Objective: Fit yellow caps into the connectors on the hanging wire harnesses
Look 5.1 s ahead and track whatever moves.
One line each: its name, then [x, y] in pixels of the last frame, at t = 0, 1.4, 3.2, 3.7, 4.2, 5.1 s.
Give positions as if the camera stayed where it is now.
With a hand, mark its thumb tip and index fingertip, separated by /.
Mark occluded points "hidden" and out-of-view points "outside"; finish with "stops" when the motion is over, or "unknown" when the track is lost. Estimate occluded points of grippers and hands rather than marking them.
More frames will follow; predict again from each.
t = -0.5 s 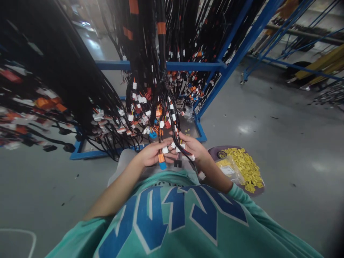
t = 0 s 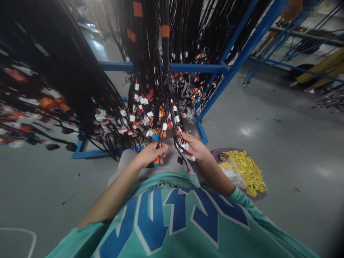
left hand: [170, 147]/[169, 150] [169, 131]/[172, 140] [175, 131]/[179, 133] [174, 132]/[177, 132] [173, 136]/[177, 132] [179, 138]/[180, 136]
right hand: [179, 134]/[176, 133] [180, 136]/[180, 130] [227, 178]/[225, 181] [236, 183]/[233, 186] [251, 172]/[248, 173] [188, 143]/[189, 144]

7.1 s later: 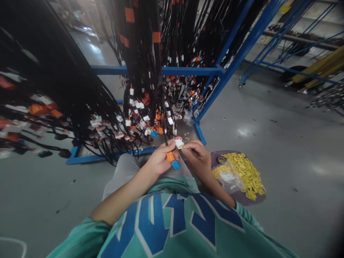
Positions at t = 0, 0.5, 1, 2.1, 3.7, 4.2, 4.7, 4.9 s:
right hand: [183, 149]/[181, 150] [183, 148]/[180, 149] [180, 148]/[180, 142] [179, 151]/[172, 141] [222, 183]/[221, 183] [231, 185]/[227, 187] [241, 159]/[238, 160] [204, 152]/[203, 149]

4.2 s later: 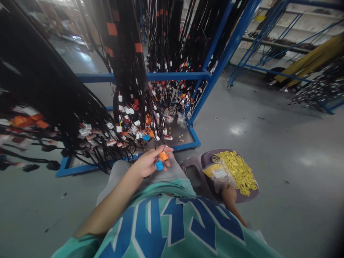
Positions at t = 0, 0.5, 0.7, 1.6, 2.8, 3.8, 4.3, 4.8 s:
small yellow cap: hidden hidden [193, 152] [169, 152] [170, 153] hidden hidden hidden
left hand: [166, 145]/[172, 151] [167, 146]/[171, 151] [166, 145]/[169, 149] [167, 147]/[172, 146] [170, 144]/[171, 147] [163, 153]/[163, 153] [163, 160]/[166, 154] [165, 155]/[164, 155]
right hand: [226, 184]/[222, 186] [230, 157]/[228, 158] [193, 153]/[192, 150] [170, 154]/[167, 155] [169, 153]/[172, 152] [234, 193]/[235, 197] [220, 181]/[220, 177] [224, 181]/[222, 187]

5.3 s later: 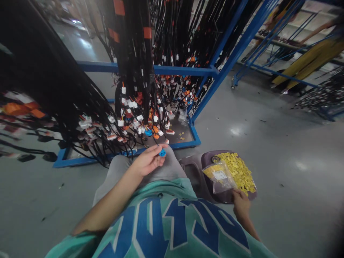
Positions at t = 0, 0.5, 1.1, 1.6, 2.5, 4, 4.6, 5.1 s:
left hand: [164, 147]/[167, 147] [171, 148]/[174, 143] [170, 148]/[172, 142] [172, 148]/[174, 140] [174, 149]/[174, 143] [173, 149]/[173, 144] [174, 152]/[173, 145] [175, 157]/[172, 149]
right hand: [233, 190]/[234, 192] [217, 155]/[217, 153] [182, 154]/[183, 151] [181, 154]/[179, 153] [178, 153]/[180, 149] [180, 155]/[177, 156] [177, 155]/[177, 150] [176, 157]/[176, 156]

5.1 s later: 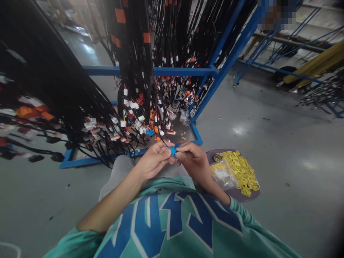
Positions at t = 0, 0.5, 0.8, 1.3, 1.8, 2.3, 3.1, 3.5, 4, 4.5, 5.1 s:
black wire harness with connectors: [155, 101] [154, 104] [155, 105] [157, 105] [165, 109] [161, 110] [155, 112] [156, 113] [155, 113] [158, 114] [162, 113]
left hand: [174, 153]/[172, 146] [175, 152]/[171, 148] [179, 163]/[176, 158] [180, 178]/[179, 175] [149, 167]/[156, 165] [152, 128]/[162, 132] [159, 120]/[174, 113] [162, 121]/[177, 114] [160, 134]/[172, 129] [146, 136]/[154, 139] [148, 135]/[155, 134]
right hand: [176, 154]/[176, 153] [174, 155]/[176, 152] [179, 141]/[175, 138] [152, 117]/[155, 103] [161, 120]/[161, 121] [158, 107]/[158, 112] [151, 103]/[150, 103] [152, 103]/[149, 102] [155, 105]/[149, 106] [158, 106]/[149, 112] [165, 105]/[158, 105]

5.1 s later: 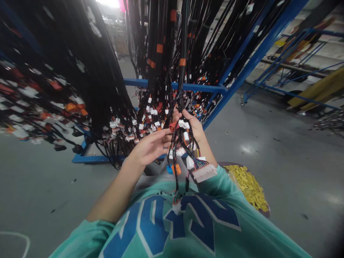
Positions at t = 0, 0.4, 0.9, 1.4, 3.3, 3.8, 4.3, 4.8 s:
left hand: [167, 132]/[174, 132] [172, 140]/[184, 144] [169, 135]/[188, 140] [173, 153]/[179, 147] unknown
right hand: [182, 111]/[177, 110] [184, 107]/[182, 108] [185, 107]/[183, 106] [187, 108]/[184, 109] unknown

